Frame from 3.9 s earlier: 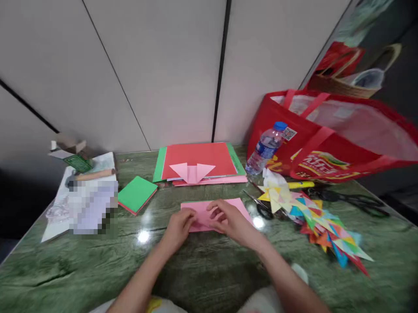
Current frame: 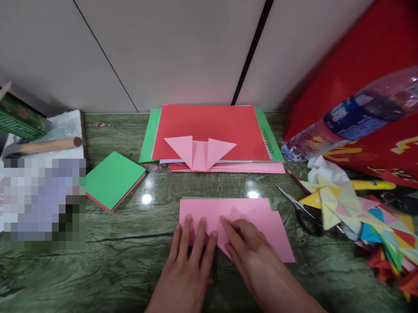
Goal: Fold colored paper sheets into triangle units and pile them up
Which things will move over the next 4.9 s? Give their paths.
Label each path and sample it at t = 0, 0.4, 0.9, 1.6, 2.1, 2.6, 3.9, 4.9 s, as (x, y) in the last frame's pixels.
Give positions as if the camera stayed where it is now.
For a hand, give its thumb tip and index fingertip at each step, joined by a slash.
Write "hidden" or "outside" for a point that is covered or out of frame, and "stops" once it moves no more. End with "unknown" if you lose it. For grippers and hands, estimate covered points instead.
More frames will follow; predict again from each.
pink paper folded into a winged triangle unit: (240, 233) (241, 233) (240, 233) (239, 233) (236, 237) (235, 237) (234, 238) (231, 237)
left hand: (199, 266)/(217, 234) (200, 265)/(216, 234) (197, 264)/(216, 233) (199, 265)/(213, 230) (204, 262)/(203, 227) (206, 295)/(212, 232) (202, 297)/(206, 231) (189, 241)/(182, 212)
right hand: (229, 241)/(217, 220) (230, 241)/(218, 220) (230, 242)/(218, 220) (230, 240)/(217, 219) (228, 242)/(218, 224) (230, 246)/(219, 227) (225, 253)/(222, 223) (227, 269)/(221, 222)

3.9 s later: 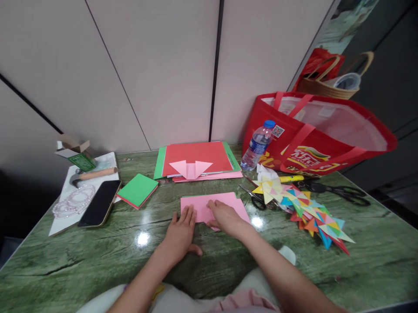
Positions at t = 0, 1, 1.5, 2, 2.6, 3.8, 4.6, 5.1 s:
left hand: (199, 253)/(199, 213) (189, 221)/(184, 203) (193, 224)/(194, 214) (188, 220)/(190, 211) (203, 231)/(210, 216) (197, 226)/(202, 215) (198, 228)/(202, 217) (195, 226)/(199, 214)
right hand: (210, 224)/(208, 208) (212, 232)/(207, 207) (212, 232)/(208, 208) (212, 232)/(207, 208) (213, 231)/(207, 208) (236, 198)/(230, 196) (227, 203)/(227, 192) (226, 203)/(226, 190)

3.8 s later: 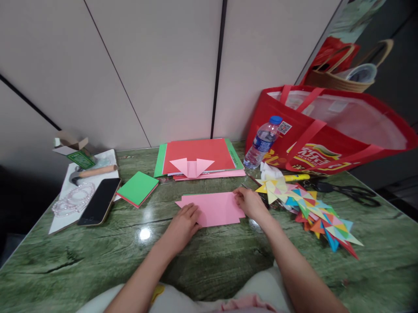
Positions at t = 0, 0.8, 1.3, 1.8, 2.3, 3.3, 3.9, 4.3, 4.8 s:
left hand: (198, 226)/(203, 214) (198, 228)/(203, 216) (196, 226)/(200, 213) (199, 223)/(203, 215) (201, 220)/(205, 210) (208, 208)/(204, 212) (208, 205)/(205, 208) (208, 206)/(208, 202) (208, 206)/(210, 204)
right hand: (239, 197)/(232, 194) (229, 202)/(229, 191) (228, 203)/(228, 188) (218, 212)/(208, 202) (220, 220)/(204, 204) (213, 219)/(207, 205) (214, 215)/(209, 200) (212, 214)/(214, 205) (215, 219)/(215, 206)

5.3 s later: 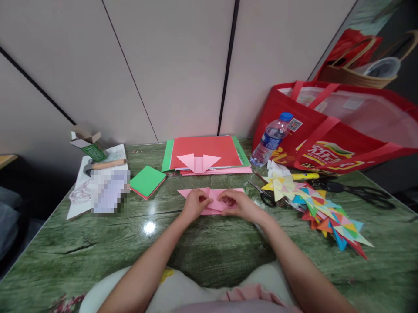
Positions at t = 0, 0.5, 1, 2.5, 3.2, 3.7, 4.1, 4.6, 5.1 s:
right hand: (222, 214)/(220, 202) (224, 208)/(221, 203) (225, 208)/(224, 203) (228, 206)/(226, 203) stops

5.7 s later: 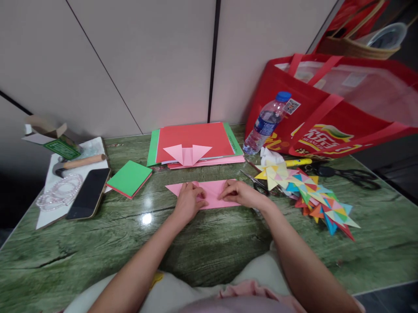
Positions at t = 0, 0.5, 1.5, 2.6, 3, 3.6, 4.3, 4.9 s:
left hand: (207, 204)/(206, 198) (207, 204)/(206, 199) (205, 205)/(206, 194) (204, 204)/(205, 190) (205, 203)/(207, 188) (205, 203)/(200, 182) stops
right hand: (222, 200)/(217, 200) (223, 200)/(219, 200) (218, 200)/(218, 200) (217, 190)/(215, 192) (229, 198)/(228, 199) (228, 200)/(228, 199) (224, 198)/(223, 199) (222, 199)/(223, 196)

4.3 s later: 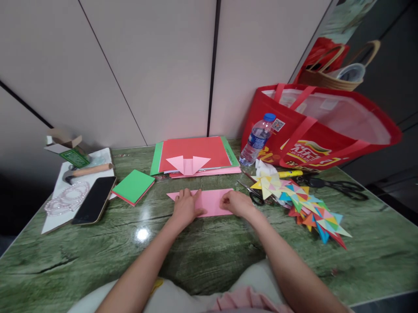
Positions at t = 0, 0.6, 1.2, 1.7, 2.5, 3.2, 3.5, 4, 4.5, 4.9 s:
pink paper folded into a winged triangle unit: (208, 203) (208, 203) (196, 192) (223, 163) (215, 160) stops
pink rectangular paper sheet: hidden hidden (211, 204) (211, 204) (211, 204) (207, 200) (206, 198) (206, 198) (204, 194) (204, 194)
left hand: (204, 212)/(200, 191) (205, 210)/(199, 191) (209, 211)/(209, 212) (202, 226)/(200, 198) (198, 213)/(198, 214) (199, 210)/(201, 211) (211, 222)/(215, 213) (209, 233)/(212, 212) (193, 216)/(198, 208) (190, 205)/(194, 201)
right hand: (223, 206)/(222, 207) (221, 207)/(221, 204) (218, 187)/(223, 189) (227, 181)/(228, 177) (222, 187)/(220, 171) (207, 213)/(206, 214) (213, 214)/(211, 216) (215, 219)/(214, 217) (203, 214)/(206, 207) (204, 213)/(210, 209)

